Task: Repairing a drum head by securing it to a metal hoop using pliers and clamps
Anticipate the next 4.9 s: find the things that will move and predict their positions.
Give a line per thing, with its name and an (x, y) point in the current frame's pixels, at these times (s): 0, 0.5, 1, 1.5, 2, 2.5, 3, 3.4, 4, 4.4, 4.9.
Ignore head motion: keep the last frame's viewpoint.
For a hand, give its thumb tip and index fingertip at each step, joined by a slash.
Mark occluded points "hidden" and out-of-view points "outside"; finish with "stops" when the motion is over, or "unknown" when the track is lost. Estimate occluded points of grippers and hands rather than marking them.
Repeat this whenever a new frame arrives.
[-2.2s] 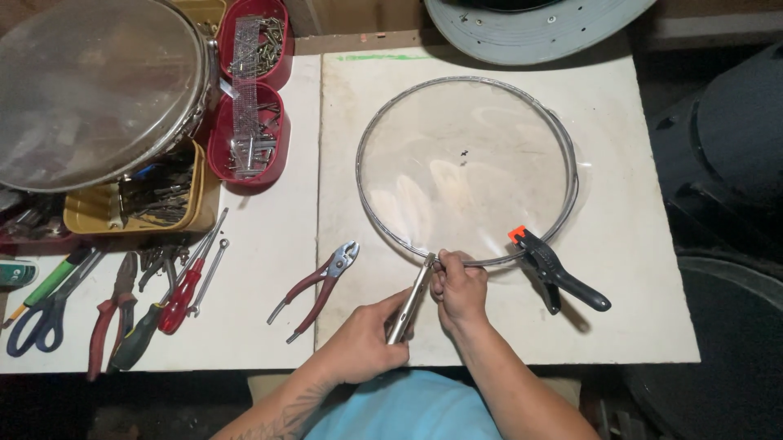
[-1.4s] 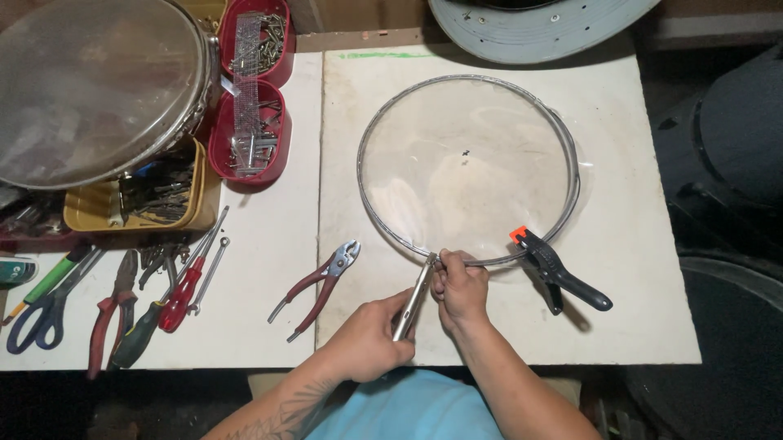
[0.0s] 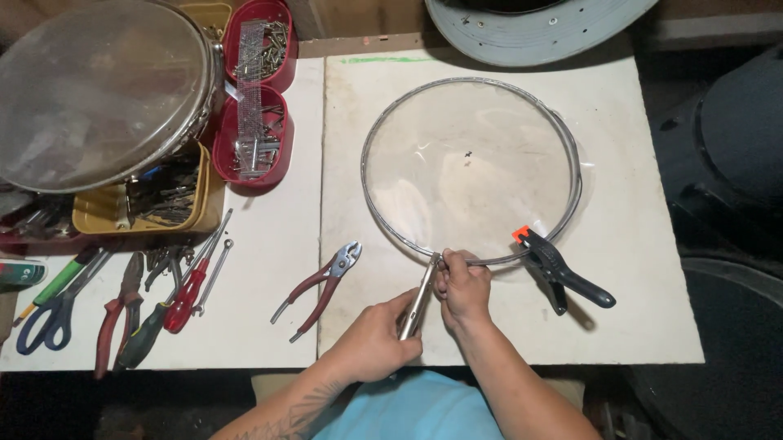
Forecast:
silver locking pliers: (420, 299) (399, 292) (402, 291) (403, 289) (403, 288) (403, 290) (404, 295) (413, 300) stops
left hand: (409, 342)/(435, 298) (384, 336)/(404, 283) (388, 332)/(403, 281) (391, 327)/(405, 282) (388, 334)/(401, 292) (399, 328)/(403, 294) (400, 338)/(404, 296) (397, 340)/(421, 294) (400, 337)/(429, 295) (403, 334)/(425, 309) (408, 330)/(411, 327)
right hand: (446, 249)/(449, 270) (449, 249)/(451, 267) (449, 249)/(450, 265) (449, 249)/(450, 266) (447, 249)/(443, 264) (458, 259)/(446, 270) (445, 253)/(438, 266) stops

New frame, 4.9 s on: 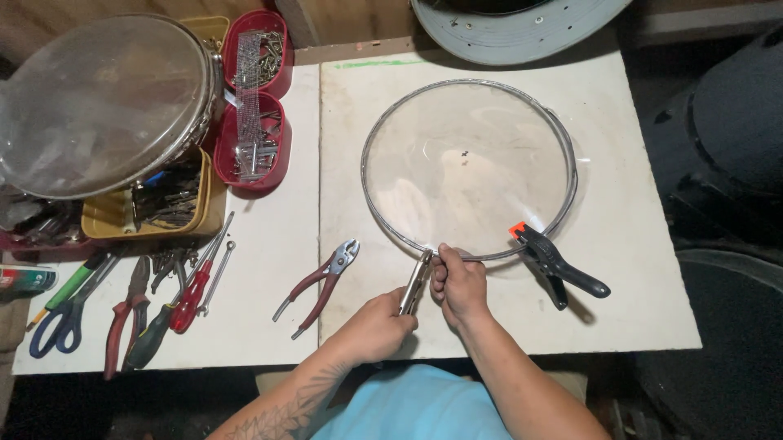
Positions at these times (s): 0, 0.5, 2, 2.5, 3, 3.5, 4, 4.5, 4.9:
clear drum head with metal hoop: (467, 169) (469, 169) (470, 172) (468, 173) (467, 174) (461, 178) (448, 192) stops
silver locking pliers: (414, 290) (410, 289) (414, 291) (414, 291) (413, 289) (424, 297) (415, 315) (425, 315) (417, 319)
red-handled slip-joint pliers: (325, 277) (325, 277) (325, 277) (325, 277) (325, 277) (325, 277) (318, 285) (370, 281) (370, 279)
black spring clamp with orange tips: (552, 262) (552, 263) (554, 267) (553, 267) (552, 270) (558, 273) (548, 290) (564, 293) (557, 296)
left hand: (405, 321)/(408, 319) (397, 316)/(400, 319) (402, 325)/(402, 323) (404, 322)/(401, 322) (415, 305)/(405, 319) (413, 278)/(392, 316) (316, 304)/(304, 289) (355, 309)/(381, 280) (361, 306)/(387, 285)
right hand: (441, 244)/(438, 262) (443, 245)/(437, 263) (443, 247)/(437, 266) (443, 247)/(437, 266) (439, 303)/(442, 305) (392, 356)/(382, 353) (373, 357)/(389, 375) (382, 359)/(400, 381) (371, 366)/(391, 389)

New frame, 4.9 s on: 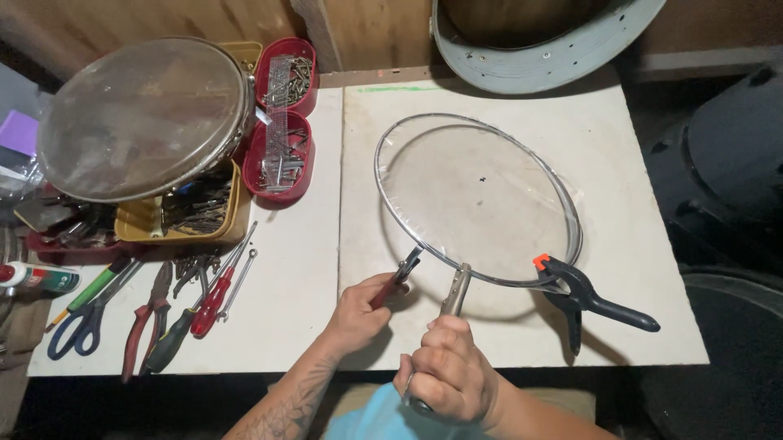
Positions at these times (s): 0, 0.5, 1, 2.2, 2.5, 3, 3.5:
silver locking pliers: (448, 317) (444, 321) (437, 319) (431, 319) (430, 310) stops
black spring clamp with orange tips: (581, 295) (578, 300) (572, 301) (566, 301) stops
left hand: (381, 312)/(406, 293) (380, 313)/(406, 293) (376, 314)/(391, 317) (381, 321)/(407, 304) (376, 317)/(388, 322) (384, 322)/(409, 306) (383, 331)/(392, 335)
right hand: (404, 360)/(423, 382) (399, 368)/(418, 388) (390, 365)/(410, 385) (386, 364)/(402, 385) (387, 353)/(399, 370) (387, 354)/(402, 371) (377, 353)/(394, 363)

